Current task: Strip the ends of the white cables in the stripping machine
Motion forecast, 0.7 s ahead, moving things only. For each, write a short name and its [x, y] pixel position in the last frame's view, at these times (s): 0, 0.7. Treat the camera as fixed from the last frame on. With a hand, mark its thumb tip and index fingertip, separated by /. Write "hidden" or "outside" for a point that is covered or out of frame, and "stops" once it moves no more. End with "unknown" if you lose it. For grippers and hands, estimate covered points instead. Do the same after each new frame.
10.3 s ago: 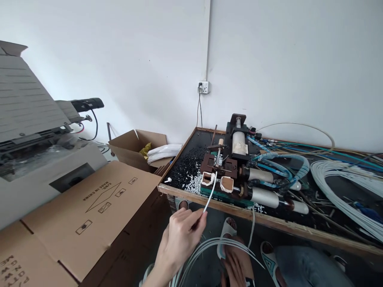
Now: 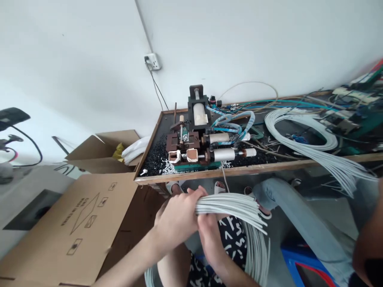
left hand: [196, 209]/[204, 206] [182, 228]/[185, 236]
right hand: [197, 211]/[196, 189] [219, 187]/[207, 188]

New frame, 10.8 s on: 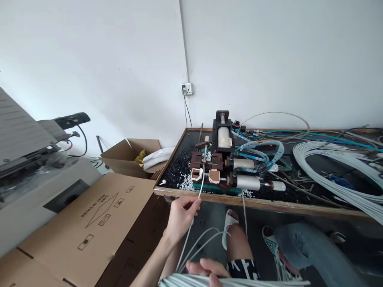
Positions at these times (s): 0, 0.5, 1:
bundle of white cables: [200, 281] [243, 283] [302, 284]
left hand: [201, 199]/[201, 206] [200, 199]/[200, 207] [198, 208]/[201, 202]

